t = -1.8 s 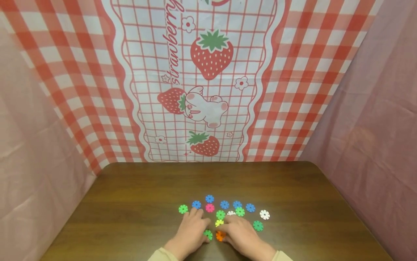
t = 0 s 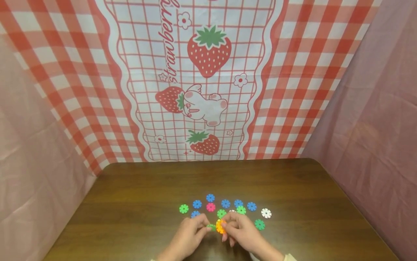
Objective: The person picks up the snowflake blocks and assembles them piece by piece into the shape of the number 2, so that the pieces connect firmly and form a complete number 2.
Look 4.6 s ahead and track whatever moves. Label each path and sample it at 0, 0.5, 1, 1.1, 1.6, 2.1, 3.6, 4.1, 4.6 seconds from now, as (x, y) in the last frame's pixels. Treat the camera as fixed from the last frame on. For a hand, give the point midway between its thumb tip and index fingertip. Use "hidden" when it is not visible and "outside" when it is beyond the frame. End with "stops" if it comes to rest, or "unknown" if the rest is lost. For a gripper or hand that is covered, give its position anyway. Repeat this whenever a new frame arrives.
light green snowflake block: (212, 227) (211, 228) (205, 228) (202, 228) (191, 224) (186, 224) (202, 217) stops
orange snowflake block: (220, 227) (218, 227) (213, 226) (211, 225) (200, 223) (195, 223) (211, 218) (210, 217) (208, 215)
blue snowflake block: hidden hidden hidden hidden hidden (202, 226) (219, 215) (217, 216) (214, 211)
left hand: (216, 228) (216, 229) (221, 226) (218, 225) (206, 221) (201, 222) (217, 215) stops
right hand: (224, 224) (222, 226) (218, 225) (217, 223) (209, 224) (204, 227) (224, 216) (222, 215) (219, 212)

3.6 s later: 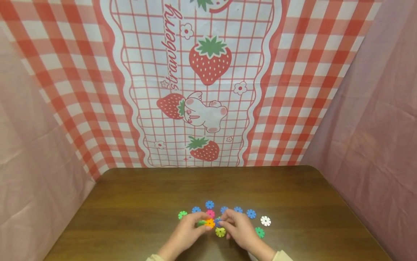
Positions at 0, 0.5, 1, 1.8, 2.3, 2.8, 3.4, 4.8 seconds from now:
light green snowflake block: (201, 223) (200, 223) (199, 221) (180, 228) (176, 236) (179, 233) (182, 234) (199, 237)
orange snowflake block: (210, 224) (209, 223) (207, 221) (187, 228) (184, 235) (186, 232) (189, 233) hidden
blue snowflake block: (218, 221) (217, 222) (213, 217) (195, 223) (190, 230) (193, 227) (196, 229) (209, 223)
light green snowflake block: (182, 215) (182, 215) (182, 215) (182, 215) (183, 217) (205, 226) (209, 227) (219, 222)
blue snowflake block: (195, 221) (195, 221) (195, 221) (195, 221) (195, 221) (211, 233) (217, 236) (217, 236)
left hand: (216, 221) (215, 221) (215, 219) (197, 227) (194, 235) (196, 232) (198, 233) (214, 227)
right hand: (223, 222) (221, 221) (218, 218) (205, 221) (190, 216) (212, 231) (212, 227) (224, 224)

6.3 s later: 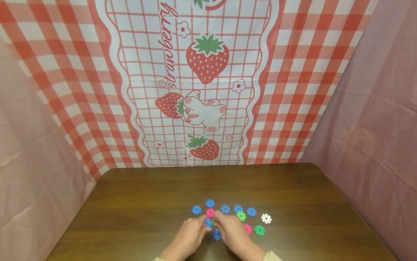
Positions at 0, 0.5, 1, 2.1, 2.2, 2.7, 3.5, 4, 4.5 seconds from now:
orange snowflake block: (201, 227) (201, 227) (193, 229) (192, 231) (192, 230) (198, 228) hidden hidden hidden
blue snowflake block: (208, 223) (209, 224) (200, 226) (197, 226) (198, 226) (205, 224) (210, 226) stops
light green snowflake block: (214, 223) (215, 223) (206, 226) (204, 226) (206, 225) (212, 223) (218, 225) (217, 226) (214, 225)
blue snowflake block: (197, 210) (197, 210) (197, 210) (205, 212) (207, 212) (220, 215) (227, 223) (225, 224) (221, 225)
right hand: (218, 223) (216, 223) (211, 211) (205, 213) (207, 211) (220, 213) (230, 220) (227, 220) (224, 220)

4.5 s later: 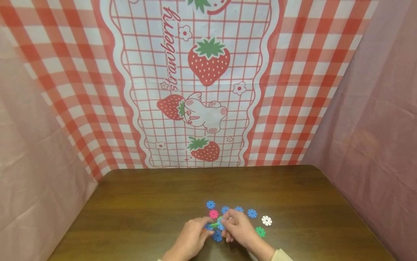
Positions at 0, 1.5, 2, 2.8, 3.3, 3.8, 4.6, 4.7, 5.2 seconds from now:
blue snowflake block: (209, 227) (193, 228) (195, 228) (199, 227) hidden hidden hidden hidden hidden
light green snowflake block: (214, 225) (199, 225) (200, 225) (204, 225) (204, 225) (205, 226) hidden hidden hidden
blue snowflake block: (222, 225) (206, 223) (207, 223) (212, 224) (212, 224) (213, 222) (201, 221) stops
blue snowflake block: (218, 236) (218, 236) (218, 229) (220, 226) (218, 224) (219, 219) (208, 217) stops
left hand: (219, 226) (212, 220) (213, 221) (217, 221) (217, 222) (220, 219) (211, 221) stops
right hand: (224, 221) (221, 235) (223, 226) (226, 225) (223, 226) (223, 223) (231, 237) (231, 237) (227, 226)

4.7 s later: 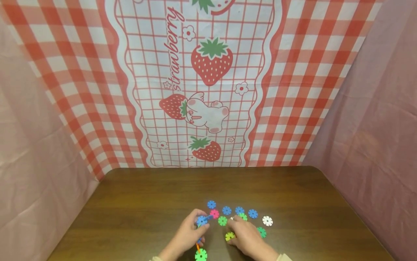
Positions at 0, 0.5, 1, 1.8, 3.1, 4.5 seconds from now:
orange snowflake block: (198, 247) (194, 248) (195, 250) (197, 254) (195, 250) (198, 258)
blue snowflake block: (209, 217) (207, 219) (212, 221) (214, 227) hidden hidden
yellow snowflake block: (230, 236) (225, 228) (221, 222) (220, 227) (206, 217) (212, 221)
left hand: (213, 220) (212, 222) (214, 222) (218, 227) (209, 213) (218, 219)
right hand: (232, 236) (228, 225) (225, 219) (222, 222) (225, 221) (228, 223)

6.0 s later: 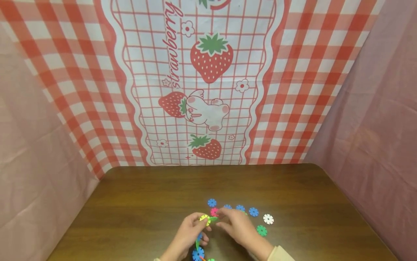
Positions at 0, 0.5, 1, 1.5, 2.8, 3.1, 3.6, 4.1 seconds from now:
light green snowflake block: (213, 219) (209, 221) (209, 223) (208, 221) (211, 219) (215, 220) (218, 226) (218, 227)
pink snowflake block: (214, 212) (214, 212) (217, 214) (220, 212) (224, 217) (226, 222) (227, 225) (225, 228)
left hand: (214, 218) (209, 222) (210, 222) (210, 220) (213, 218) (217, 220) (219, 224) (220, 225)

